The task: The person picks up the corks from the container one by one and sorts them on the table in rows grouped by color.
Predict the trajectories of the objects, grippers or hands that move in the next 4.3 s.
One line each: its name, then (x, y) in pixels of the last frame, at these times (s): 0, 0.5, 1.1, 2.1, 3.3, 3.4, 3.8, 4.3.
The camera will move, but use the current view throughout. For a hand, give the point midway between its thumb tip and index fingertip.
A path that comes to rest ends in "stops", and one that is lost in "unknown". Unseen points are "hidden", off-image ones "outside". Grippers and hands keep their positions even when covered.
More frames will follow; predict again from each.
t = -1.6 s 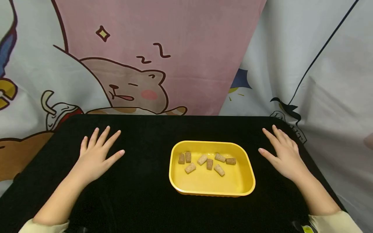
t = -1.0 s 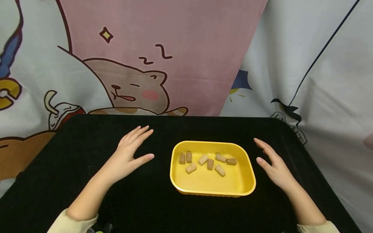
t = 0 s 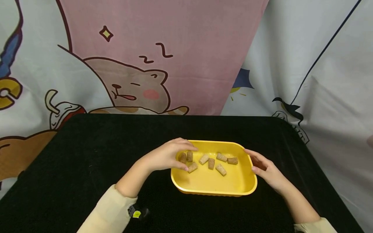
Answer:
light beige cork: (193, 168) (193, 168) (193, 167) (194, 164) (169, 146) (166, 146) (161, 148) (159, 151)
left hand: (197, 161) (201, 166) (199, 170) (201, 166) (174, 148) (171, 148) (167, 149) (164, 152)

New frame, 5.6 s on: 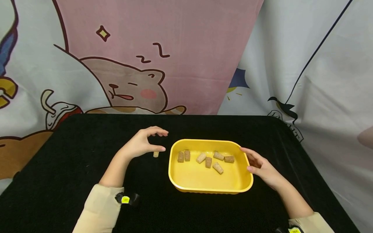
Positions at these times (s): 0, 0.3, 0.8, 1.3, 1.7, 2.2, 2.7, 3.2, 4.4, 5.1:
light beige cork: (202, 158) (202, 158) (202, 158) (202, 158) (202, 158) (202, 158) (203, 158) (199, 151) (152, 145) (147, 150)
left hand: (171, 142) (182, 149) (203, 159) (208, 161) (208, 160) (206, 163) (210, 160) (205, 152) (157, 146) (152, 151)

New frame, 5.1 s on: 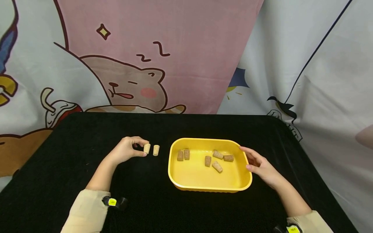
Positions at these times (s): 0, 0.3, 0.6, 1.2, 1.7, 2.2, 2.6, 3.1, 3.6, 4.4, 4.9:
left hand: (151, 149) (151, 151) (151, 150) (153, 141) (170, 141) (203, 156) (220, 164) (223, 165) (222, 168) (223, 167) (223, 164)

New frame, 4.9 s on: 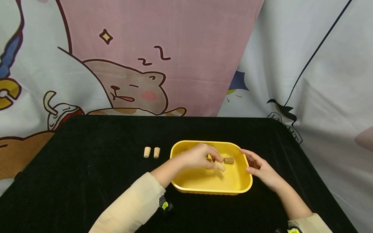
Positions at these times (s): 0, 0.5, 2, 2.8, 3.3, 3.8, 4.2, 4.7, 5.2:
light beige cork: (220, 166) (216, 161) (154, 148) (138, 149) stops
left hand: (224, 166) (219, 162) (157, 147) (141, 146) (141, 148) (143, 147) (144, 146) (143, 141) (147, 130)

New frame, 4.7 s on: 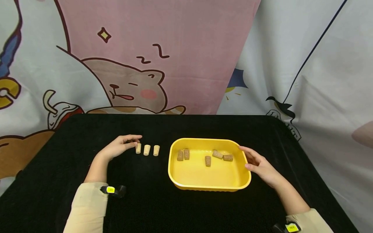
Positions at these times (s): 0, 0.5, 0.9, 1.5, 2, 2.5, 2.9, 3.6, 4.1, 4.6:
left hand: (142, 139) (147, 129) (164, 129) (200, 147) (220, 154) (223, 153) (222, 155) (222, 157) (222, 158) (222, 155)

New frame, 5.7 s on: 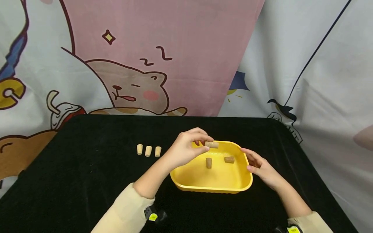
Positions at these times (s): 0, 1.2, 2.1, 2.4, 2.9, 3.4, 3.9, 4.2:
tan cork: (212, 145) (148, 130) (130, 138) (128, 141) (129, 149) stops
left hand: (215, 146) (150, 128) (133, 133) (132, 137) (134, 144) (137, 145) (135, 138) (138, 129)

